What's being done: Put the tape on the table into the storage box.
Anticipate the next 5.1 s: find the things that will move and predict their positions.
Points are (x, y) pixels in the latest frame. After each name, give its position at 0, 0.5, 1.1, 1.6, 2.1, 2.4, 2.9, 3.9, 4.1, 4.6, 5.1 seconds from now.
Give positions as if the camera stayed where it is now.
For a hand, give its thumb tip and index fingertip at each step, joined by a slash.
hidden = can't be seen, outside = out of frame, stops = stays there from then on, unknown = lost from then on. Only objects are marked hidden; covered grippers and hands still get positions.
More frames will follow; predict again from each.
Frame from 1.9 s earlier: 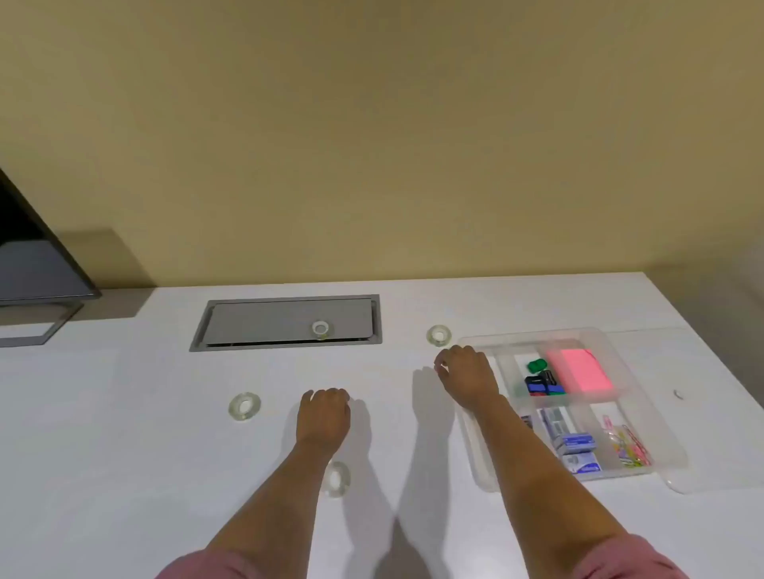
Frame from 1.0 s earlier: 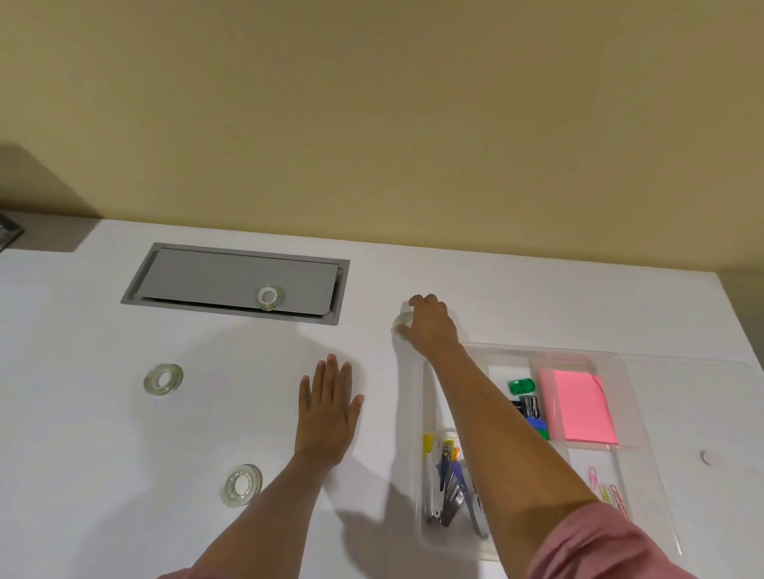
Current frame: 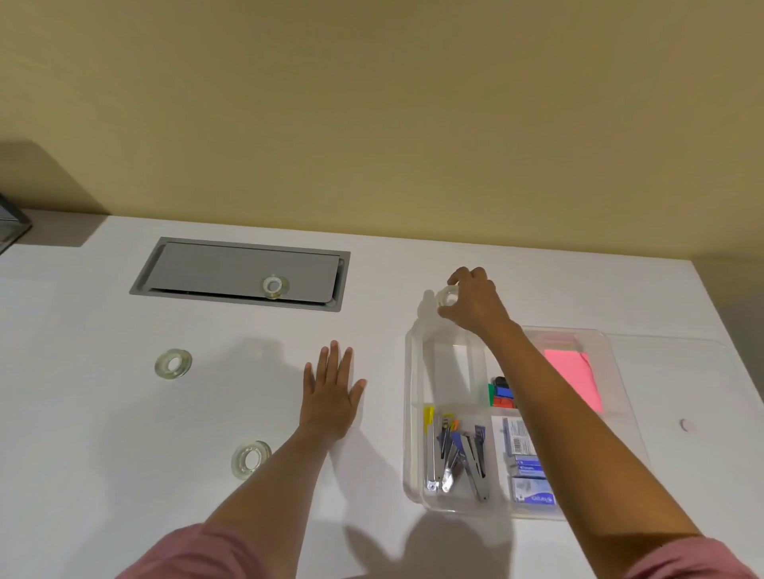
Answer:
clear tape roll: (449, 297) (463, 353) (457, 359) (452, 363) (457, 358) stops
clear tape roll: (275, 285) (275, 285) (275, 285) (275, 285) (275, 285) (275, 285) (275, 285) (289, 274) (338, 278) (435, 330) (454, 364)
left hand: (360, 383)/(342, 345) (356, 381)/(339, 367) (356, 394)/(339, 354) (356, 395)/(338, 356) (358, 390)/(341, 358) (347, 371)/(325, 345) (318, 331)/(297, 310) (317, 325)/(300, 307) (322, 333)/(308, 310) (338, 380)/(318, 347) (341, 390)/(323, 358)
right hand: (444, 312)/(456, 284) (467, 363)/(466, 336) (464, 368)/(450, 339) (468, 366)/(453, 345) (459, 329)/(456, 316) (409, 296)/(408, 286) (328, 281)/(323, 267) (288, 288)/(287, 254) (334, 291)/(338, 257) (430, 348)/(437, 313) (474, 376)/(461, 349)

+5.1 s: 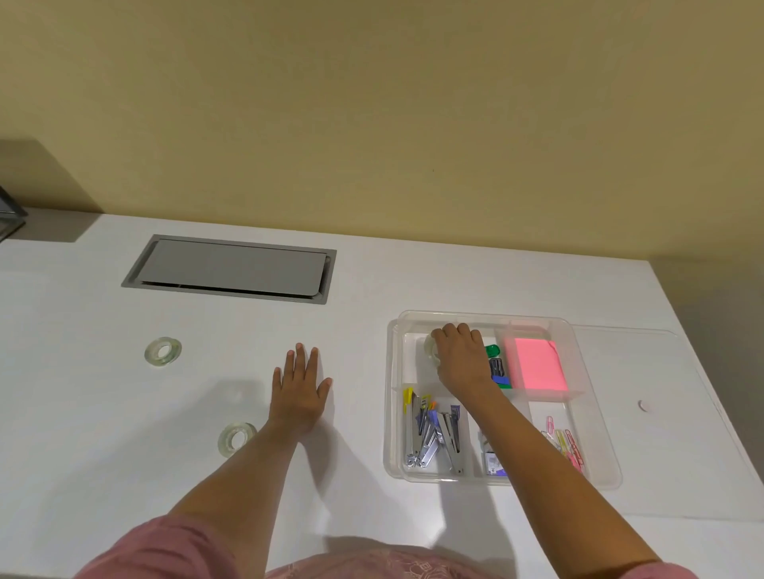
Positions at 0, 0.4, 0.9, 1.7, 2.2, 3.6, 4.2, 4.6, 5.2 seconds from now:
clear tape roll: (236, 441) (236, 441) (236, 441) (236, 441) (234, 439) (426, 336) (423, 339) stops
left hand: (326, 375)/(309, 346) (328, 377)/(309, 347) (320, 372)/(309, 348) (176, 416)/(196, 385) (156, 432)/(182, 392) (292, 384)/(282, 359) (287, 382)/(284, 357) (277, 387)/(274, 356) (164, 403)/(176, 382)
right hand: (450, 359)/(438, 336) (452, 360)/(439, 335) (444, 359)/(435, 338) (254, 411)/(272, 386) (224, 447)/(233, 414) (425, 349)/(428, 323) (422, 355)/(425, 332) (425, 348)/(425, 327) (259, 344)/(259, 324)

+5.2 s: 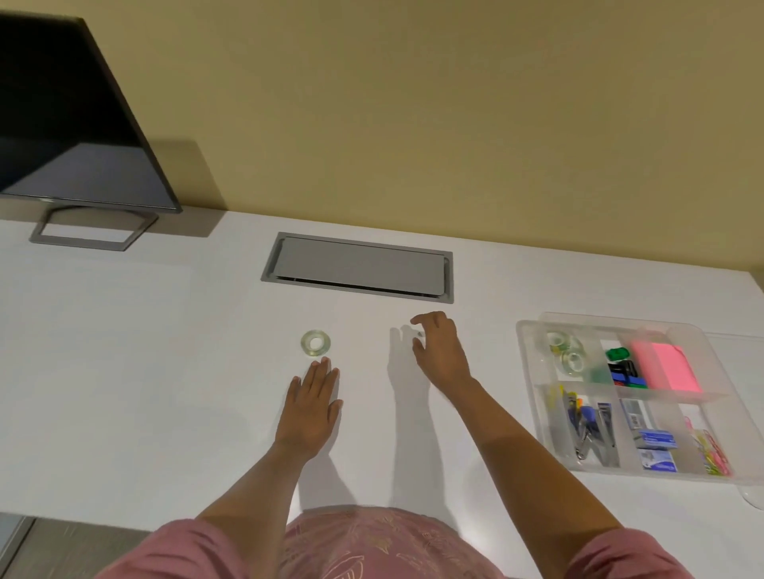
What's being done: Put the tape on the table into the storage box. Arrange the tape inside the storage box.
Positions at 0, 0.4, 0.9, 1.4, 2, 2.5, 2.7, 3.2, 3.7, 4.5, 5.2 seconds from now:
clear tape roll: (315, 343) (315, 343) (312, 337) (413, 321) (582, 349) (561, 359) (556, 358) hidden hidden hidden hidden
left hand: (341, 391)/(331, 372) (280, 369)/(275, 342) (276, 354)/(273, 329) (321, 372)/(313, 344) (461, 395)/(449, 365) (497, 392)/(482, 366) (502, 373)/(491, 355) (584, 342)/(577, 335) (579, 368)/(568, 345) (579, 371)/(562, 349) (558, 358)/(561, 352)
right hand: (419, 339)/(415, 321) (325, 347)/(324, 316) (316, 342)/(309, 321) (410, 332)/(407, 308) (581, 362)/(583, 335) (564, 373)/(557, 344) (559, 377)/(549, 347) (604, 339)/(593, 332) (591, 346)/(577, 339) (595, 375)/(592, 362) (595, 336)/(581, 327)

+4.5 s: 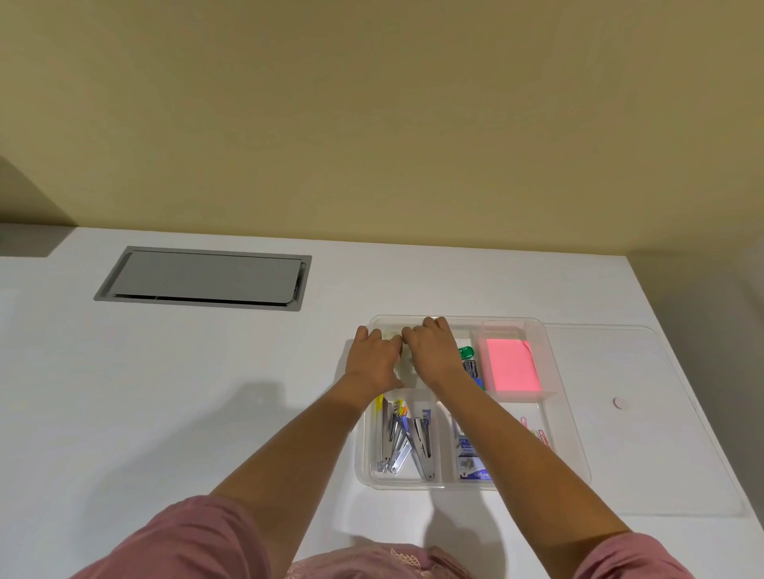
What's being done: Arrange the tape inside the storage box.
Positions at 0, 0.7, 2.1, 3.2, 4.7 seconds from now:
left hand: (408, 377)/(395, 353) (389, 364)/(400, 356) (394, 347)/(400, 333) (393, 354)/(393, 340) (390, 353)/(393, 340)
right hand: (425, 379)/(417, 366) (424, 338)/(414, 329) (414, 352)/(420, 352) (444, 381)/(433, 366) (426, 344)/(408, 332)

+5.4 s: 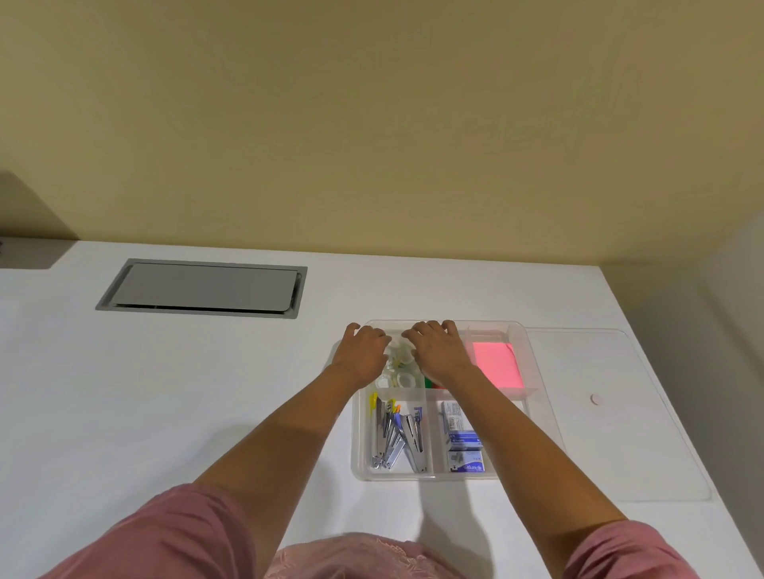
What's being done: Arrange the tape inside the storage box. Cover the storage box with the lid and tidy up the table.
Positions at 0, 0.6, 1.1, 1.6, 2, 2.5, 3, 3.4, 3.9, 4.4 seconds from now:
clear plastic box lid: (596, 399) (596, 399) (596, 399) (596, 399) (597, 402) (624, 387) (686, 304) (605, 298) (552, 345) (503, 376)
left hand: (386, 350)/(388, 335) (374, 382)/(380, 364) (448, 365)/(447, 346) (594, 377)/(581, 357) (587, 378)/(543, 358) (595, 359)/(557, 355) (563, 253)/(593, 275) (525, 284)/(518, 262) (463, 303)/(477, 307) (408, 284)/(410, 280)
right hand: (418, 347)/(407, 330) (412, 387)/(406, 365) (488, 375)/(481, 356) (660, 378)/(659, 362) (662, 397)/(667, 392) (704, 366)/(699, 370) (735, 279)/(721, 288) (644, 320)/(617, 320) (656, 288)/(660, 271) (600, 299)/(586, 298)

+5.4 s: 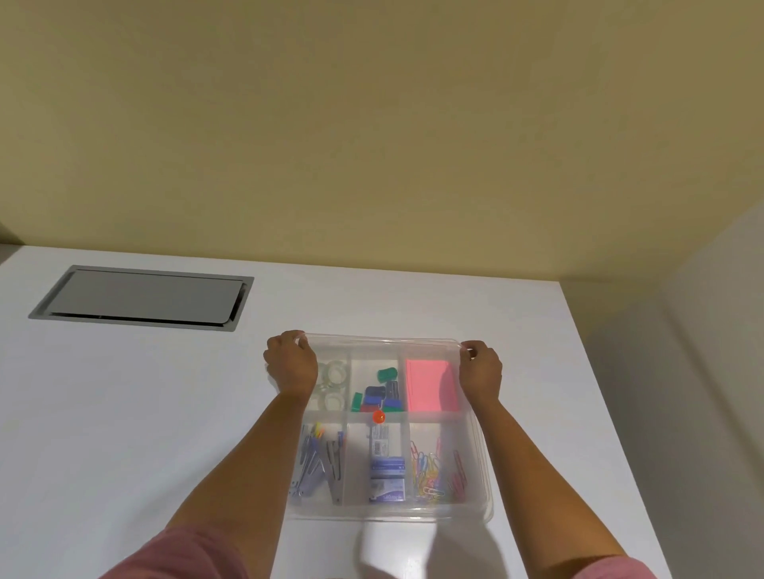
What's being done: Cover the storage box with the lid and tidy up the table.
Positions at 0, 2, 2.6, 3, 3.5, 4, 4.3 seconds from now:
left hand: (299, 340)/(299, 337) (288, 353)/(290, 360) (278, 419)/(282, 419) (271, 461)/(286, 482) (278, 475)/(283, 517) (297, 462)/(277, 439) (319, 425)/(300, 394)
right hand: (469, 350)/(465, 347) (457, 344)/(457, 344) (468, 410)/(466, 409) (480, 457)/(472, 456) (481, 471)/(474, 465) (467, 460)/(487, 435) (435, 429)/(452, 395)

